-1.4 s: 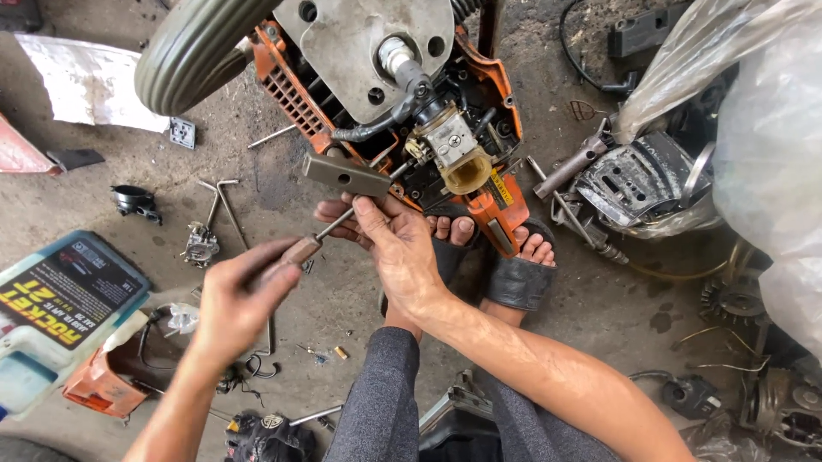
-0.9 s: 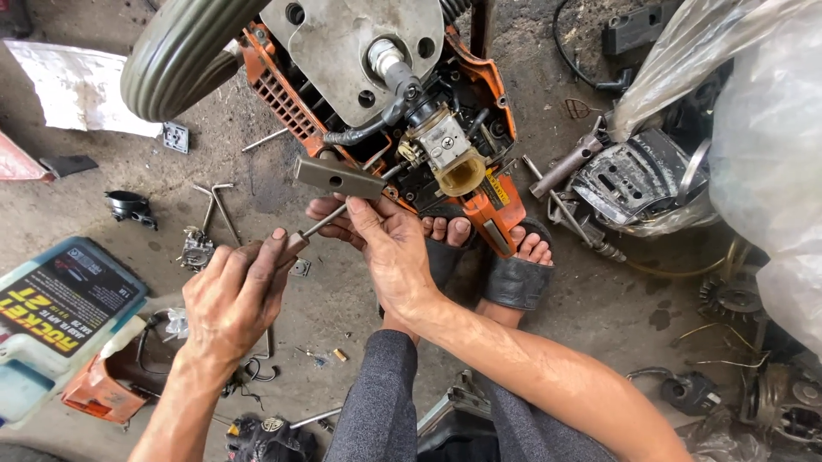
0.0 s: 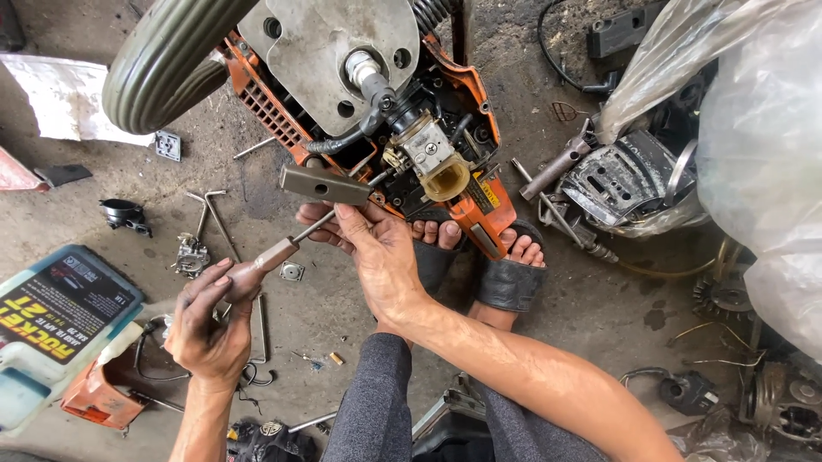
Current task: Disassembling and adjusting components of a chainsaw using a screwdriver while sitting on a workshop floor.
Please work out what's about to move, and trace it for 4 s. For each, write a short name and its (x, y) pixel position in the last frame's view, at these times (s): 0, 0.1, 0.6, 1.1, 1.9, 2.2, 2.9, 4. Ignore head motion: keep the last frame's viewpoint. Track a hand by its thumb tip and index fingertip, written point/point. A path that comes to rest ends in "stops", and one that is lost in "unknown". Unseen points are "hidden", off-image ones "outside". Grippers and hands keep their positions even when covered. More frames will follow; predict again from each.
brown-handled screwdriver: (283, 250) (283, 248) (283, 246) (285, 248) (280, 245) (281, 247) (282, 246) (252, 276)
left hand: (257, 286)/(223, 285) (254, 285)/(224, 277) (243, 292)/(223, 263) (191, 265)/(260, 269) (211, 292)/(235, 271) (251, 314)/(198, 273) (228, 300)/(212, 262) (251, 303)/(249, 277)
right hand: (340, 205)/(317, 195) (341, 205)/(318, 198) (341, 203)/(318, 196) (334, 210)/(316, 198) (333, 205)/(318, 193) (335, 206)/(321, 198) (337, 203)/(326, 194) (357, 284)/(349, 258)

